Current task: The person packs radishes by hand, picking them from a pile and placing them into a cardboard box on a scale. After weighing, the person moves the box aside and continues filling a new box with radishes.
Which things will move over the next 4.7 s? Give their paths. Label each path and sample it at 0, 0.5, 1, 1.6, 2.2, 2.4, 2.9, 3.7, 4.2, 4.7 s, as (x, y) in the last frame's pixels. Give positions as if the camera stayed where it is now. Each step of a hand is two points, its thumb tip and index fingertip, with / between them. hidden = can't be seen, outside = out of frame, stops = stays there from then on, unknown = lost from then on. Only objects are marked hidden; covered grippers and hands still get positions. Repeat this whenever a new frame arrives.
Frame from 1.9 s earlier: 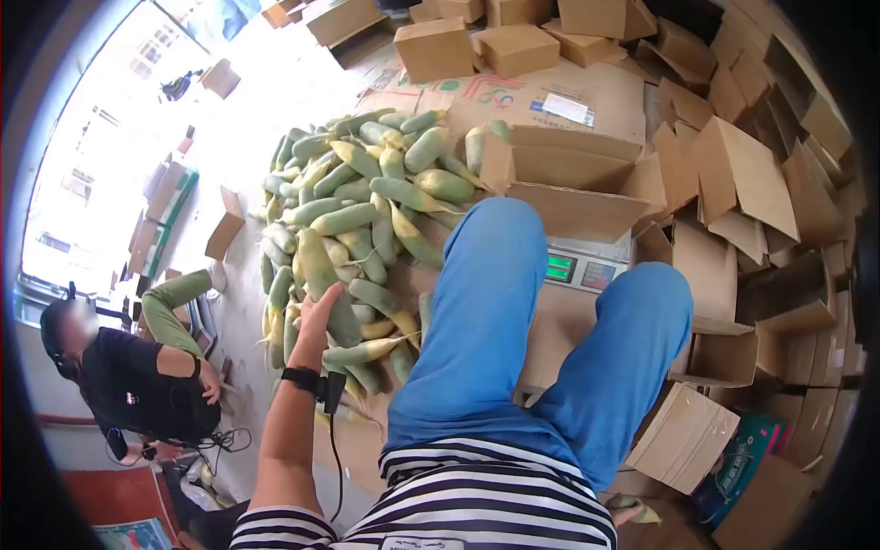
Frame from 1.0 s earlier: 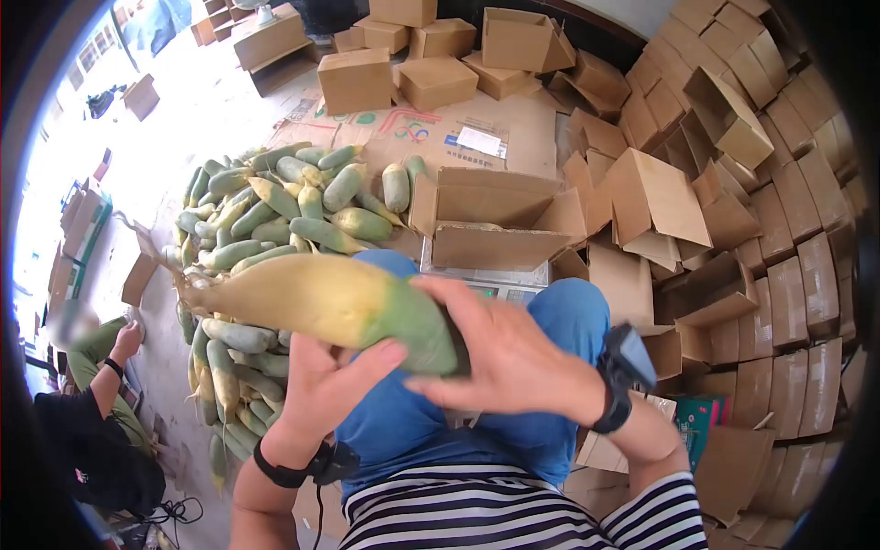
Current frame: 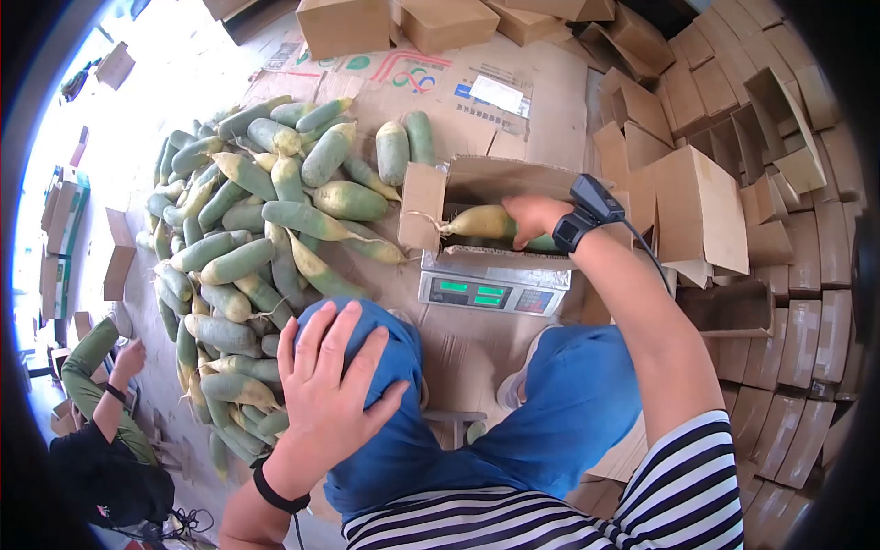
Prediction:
left hand: (389, 385)/(377, 337) (386, 395)/(371, 348) (395, 390)/(380, 343) (385, 390)/(373, 341) (383, 427)/(358, 365) (290, 362)/(281, 328) (299, 386)/(296, 376) (302, 391)/(298, 383) (304, 393)/(299, 385) (260, 394)/(256, 390)
right hand: (521, 245)/(512, 210) (518, 245)/(518, 209) (519, 239)/(522, 214) (533, 218)/(538, 188) (593, 277)/(601, 244) (589, 287)/(596, 256) (571, 279)/(579, 255) stops

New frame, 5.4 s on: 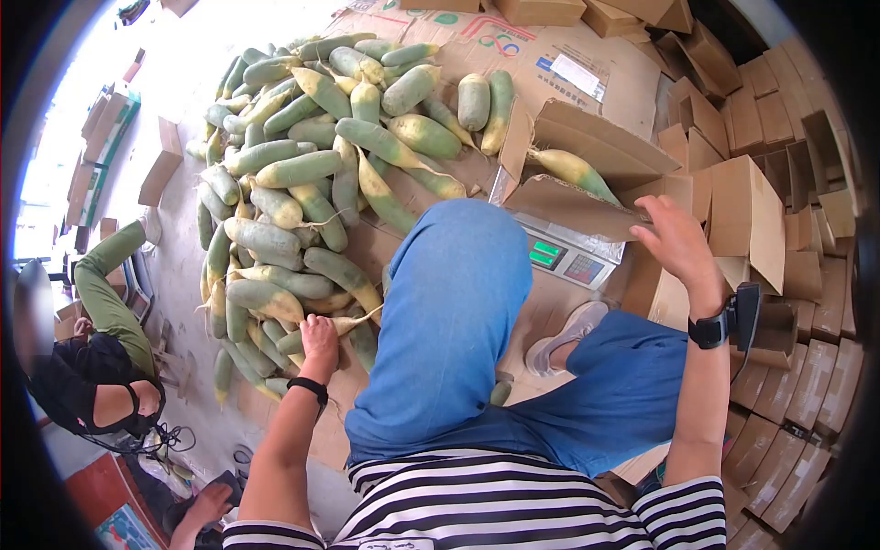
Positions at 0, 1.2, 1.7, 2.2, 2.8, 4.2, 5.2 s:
plump yellow-green radish: (575, 173) (575, 173) (575, 173) (575, 173) (575, 173) (309, 407) hidden
open cardboard box: (583, 173) (583, 173) (583, 173) (583, 173) (586, 178) (285, 382) hidden
long-rooted green radish: (316, 334) (624, 136) (650, 199) (650, 199) (650, 199) (280, 390) hidden
brown cardboard box: (740, 220) (740, 220) (740, 220) (740, 220) (740, 220) (740, 220) (756, 234)
left hand: (327, 329)/(324, 325) (581, 253)/(575, 173) (531, 268)/(522, 200) (547, 280)/(531, 213) (515, 157)/(491, 157) (266, 449)/(267, 443) (310, 453)/(307, 451)
right hand: (638, 230)/(642, 206) (643, 174)/(658, 133) (705, 178)/(706, 161) (715, 224)/(721, 213) (690, 207)/(700, 209) (315, 388)/(321, 384) (777, 223)/(779, 208)

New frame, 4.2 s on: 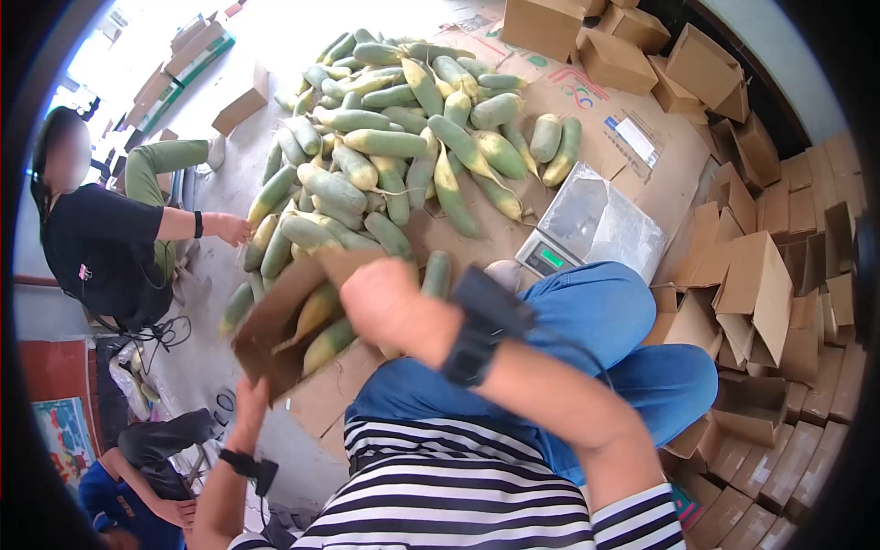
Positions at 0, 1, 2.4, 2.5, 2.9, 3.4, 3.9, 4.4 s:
brown cardboard box: (749, 296) (764, 304) (633, 212) (635, 213) stops
tapered green and yellow radish: (389, 236) (389, 236) (389, 236) (389, 236) (397, 250) (395, 264) (547, 134) (652, 217)
left hand: (264, 377)/(266, 373) (306, 396)/(302, 395) (523, 277)/(508, 204) (478, 232)/(467, 207) (399, 242)/(404, 233) (381, 270)/(391, 240) (520, 163)/(507, 123) (592, 215)/(601, 195)
right hand: (364, 306)/(368, 307) (777, 270)/(781, 260) (680, 263)/(680, 246) (677, 246)/(676, 221) (636, 255)/(639, 233) (676, 259)/(683, 249) (682, 222)/(720, 171) (669, 238)/(681, 228)

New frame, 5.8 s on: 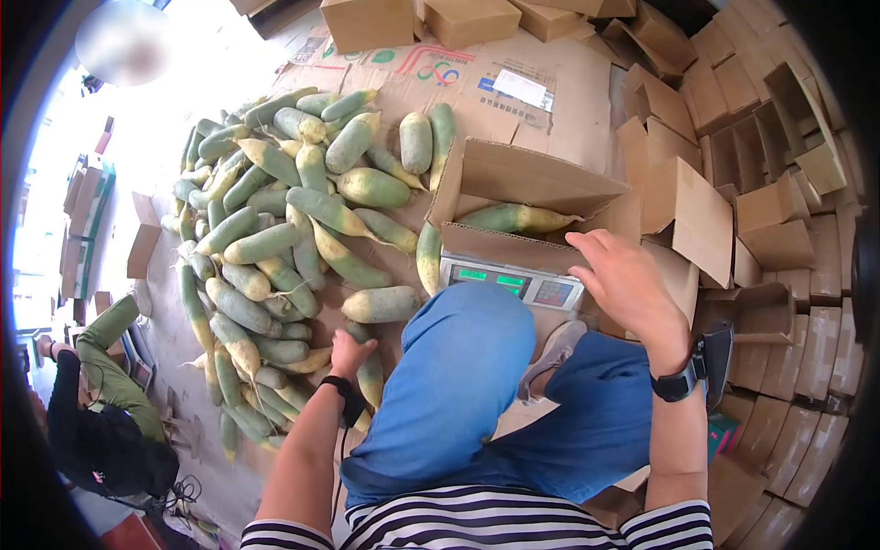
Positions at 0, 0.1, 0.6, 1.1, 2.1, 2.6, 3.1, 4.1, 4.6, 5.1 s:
thick green radish: (357, 334) (359, 341) (333, 317) (497, 159) (515, 202) stops
taped cardboard box: (645, 455) (645, 455) (645, 455) (645, 455) (645, 455) (626, 439) (677, 451) (718, 313) stops
taped cardboard box: hidden hidden hidden hidden (596, 543) (596, 543) (596, 543) (596, 543) (548, 535) (586, 524)
left hand: (371, 341)/(345, 325) (375, 353)/(353, 346) (353, 348)/(330, 313) (508, 255)/(497, 181) (464, 354)/(485, 285) (471, 366)/(487, 290) (469, 367)/(484, 292) (452, 341)/(465, 273) (470, 331)/(489, 273) (476, 338)/(489, 274)
right hand: (577, 270)/(578, 242) (571, 272)/(571, 243) (550, 267)/(545, 232) (557, 233)/(571, 139) (678, 402)/(680, 383) (616, 467)/(603, 470) (684, 473)/(678, 473) (642, 517)/(642, 515) outside (560, 544)/(548, 536)

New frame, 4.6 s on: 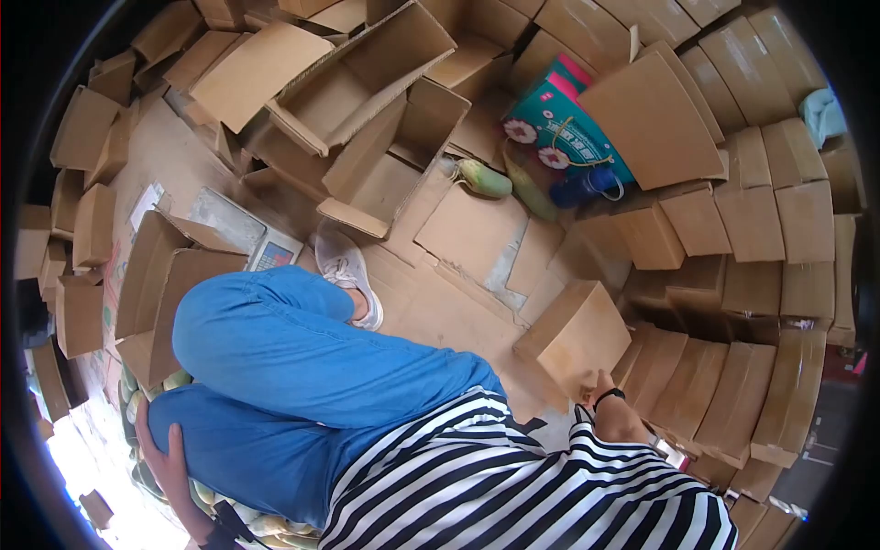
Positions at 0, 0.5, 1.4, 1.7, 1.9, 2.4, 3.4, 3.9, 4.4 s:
taped cardboard box: (575, 341) (569, 306) outside (480, 7) (448, 15) (302, 48) hidden hidden hidden
left hand: (168, 426)/(142, 399) (171, 426)/(142, 400) (179, 456)/(143, 432) (181, 462)/(143, 438) (181, 463)/(143, 439) (181, 460)/(143, 439) (283, 459)/(272, 460) (295, 459)/(288, 462) (273, 509)/(261, 514)
right hand: (600, 367)/(593, 380) (594, 332)/(580, 337) (546, 66)/(548, 58) (459, 12)/(477, 15) (446, 60)/(460, 48) (249, 201)/(233, 183) (158, 323)/(154, 300) (153, 329)/(146, 313) (159, 336)/(148, 324)

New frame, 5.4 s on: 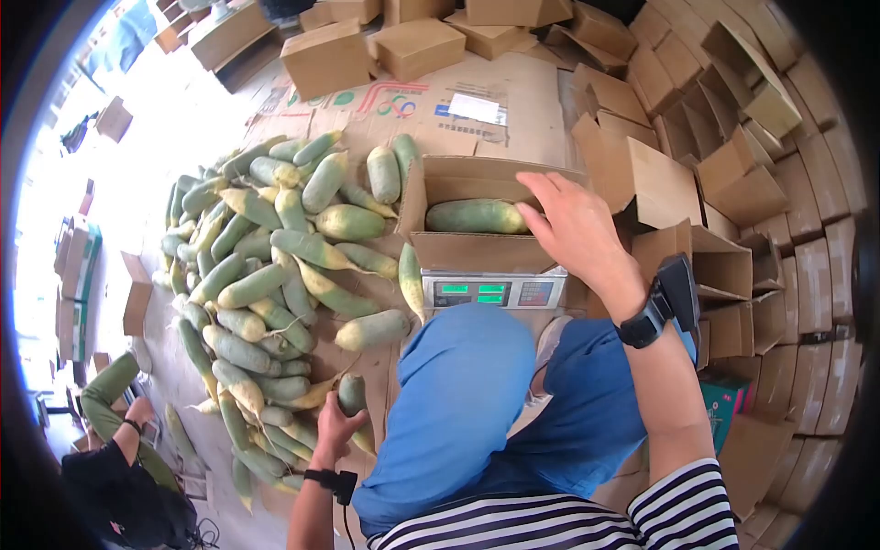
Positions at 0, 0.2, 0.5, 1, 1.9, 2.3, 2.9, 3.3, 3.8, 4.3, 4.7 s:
green radish with yellow tip: (355, 407) (321, 356) (357, 243) (460, 201) (485, 216) stops
slender green and yellow radish: (411, 282) (411, 282) (411, 282) (411, 282) (411, 282) (411, 282) (411, 282) (411, 282) (411, 282) (411, 284) (373, 269)
left hand: (363, 412)/(340, 398) (338, 377)/(303, 347) (392, 285)/(333, 221) (448, 363)/(434, 306) (432, 362)/(417, 307) (449, 365)/(435, 314) (446, 376)/(432, 322) (408, 389)/(381, 315) (411, 314)/(396, 307) (420, 293)/(412, 298) (366, 281)/(372, 295)
right hand: (523, 213)/(527, 186) (513, 205)/(514, 177) (465, 273)/(466, 177) (493, 232)/(474, 178) (517, 212)/(509, 196) (544, 223)/(548, 211) (557, 231)/(562, 219) (553, 233)/(558, 220) (573, 252)/(570, 226) (584, 254)/(580, 222) (580, 249)/(577, 223)

